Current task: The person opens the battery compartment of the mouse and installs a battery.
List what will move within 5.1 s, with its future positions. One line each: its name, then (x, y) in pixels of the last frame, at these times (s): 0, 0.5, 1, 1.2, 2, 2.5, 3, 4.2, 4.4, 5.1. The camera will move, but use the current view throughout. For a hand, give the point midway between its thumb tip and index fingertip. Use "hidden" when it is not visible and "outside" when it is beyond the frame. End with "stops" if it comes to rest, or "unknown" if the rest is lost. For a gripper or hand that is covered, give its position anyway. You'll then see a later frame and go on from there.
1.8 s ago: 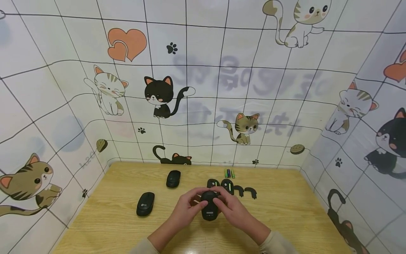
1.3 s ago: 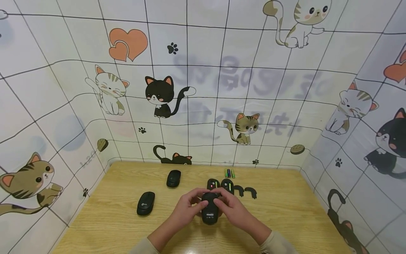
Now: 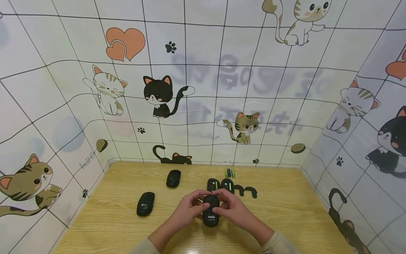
black curved battery cover: (212, 198) (212, 198) (213, 198) (213, 197) (215, 193) (218, 189) (223, 190) (258, 184) (260, 185) (264, 189)
right hand: (214, 203) (215, 202) (215, 202) (215, 201) (218, 195) (222, 191) (227, 190) (263, 184) (265, 185) (268, 189)

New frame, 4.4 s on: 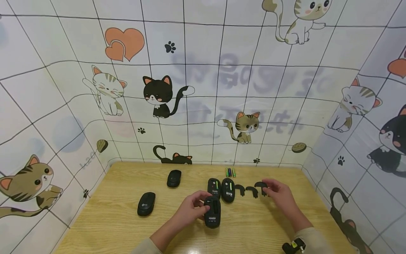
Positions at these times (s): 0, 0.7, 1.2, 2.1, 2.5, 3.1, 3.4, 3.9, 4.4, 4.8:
right hand: (265, 185) (269, 189) (268, 191) (267, 189) (262, 184) (245, 174) (238, 171) stops

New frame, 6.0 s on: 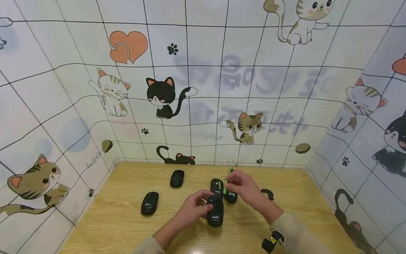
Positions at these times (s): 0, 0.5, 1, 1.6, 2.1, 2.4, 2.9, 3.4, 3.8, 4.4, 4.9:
green battery: (225, 187) (221, 198) (219, 204) (218, 206) (218, 206) (218, 206) (219, 206) (219, 206) (218, 205) (217, 202) (217, 200)
right hand: (228, 184) (223, 194) (219, 199) (218, 201) (219, 201) (219, 200) (219, 198) (219, 198) (216, 203) stops

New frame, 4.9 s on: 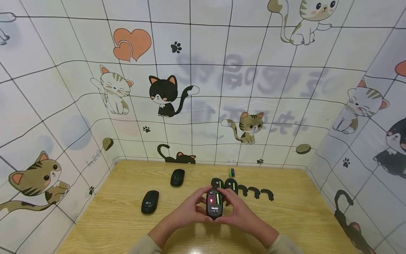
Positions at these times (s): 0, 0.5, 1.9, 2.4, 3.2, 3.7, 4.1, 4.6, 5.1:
black wireless mouse: (214, 204) (210, 204) (200, 186) (199, 186) (198, 187) (199, 188) (199, 189) (200, 189) (199, 192)
green battery: (218, 199) (215, 199) (205, 182) (203, 181) (203, 183) (203, 184) (203, 184) (204, 184) hidden
left hand: (216, 203) (213, 204) (203, 186) (201, 185) (201, 188) (201, 189) (201, 189) (201, 189) (199, 184)
right hand: (217, 204) (215, 204) (205, 187) (203, 187) (203, 189) (204, 189) (204, 190) (205, 189) (203, 185)

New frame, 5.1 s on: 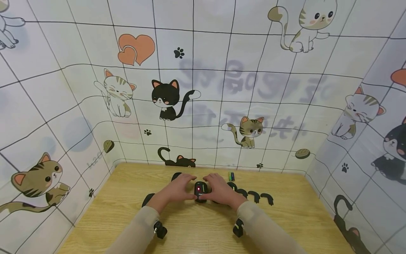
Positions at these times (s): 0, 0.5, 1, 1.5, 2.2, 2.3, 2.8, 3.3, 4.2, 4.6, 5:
black wireless mouse: (177, 177) (177, 177) (177, 177) (177, 180) (177, 181) (178, 181) (181, 182) (190, 187) (203, 200) (210, 206) (214, 210)
left hand: (199, 188) (189, 182) (180, 180) (180, 181) (180, 183) (180, 183) (183, 183) (191, 188) (206, 200) (211, 207) (214, 211)
right hand: (203, 188) (195, 183) (185, 180) (181, 181) (180, 183) (180, 183) (184, 183) (193, 187) (208, 200) (213, 206) (217, 210)

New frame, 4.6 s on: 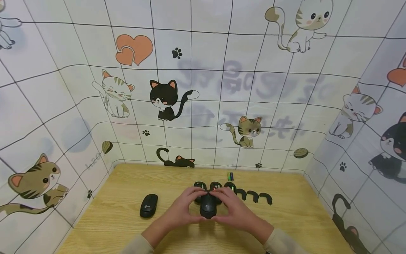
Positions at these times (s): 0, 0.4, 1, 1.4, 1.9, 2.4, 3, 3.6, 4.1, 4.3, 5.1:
black wireless mouse: (208, 205) (212, 209) (214, 209) (214, 208) (214, 207) (214, 206) (213, 210) (212, 213) (213, 215) (213, 215) (215, 218)
left hand: (210, 207) (213, 211) (215, 211) (215, 208) (215, 207) (216, 208) (215, 204) (215, 202) (216, 205) (216, 206) (218, 209)

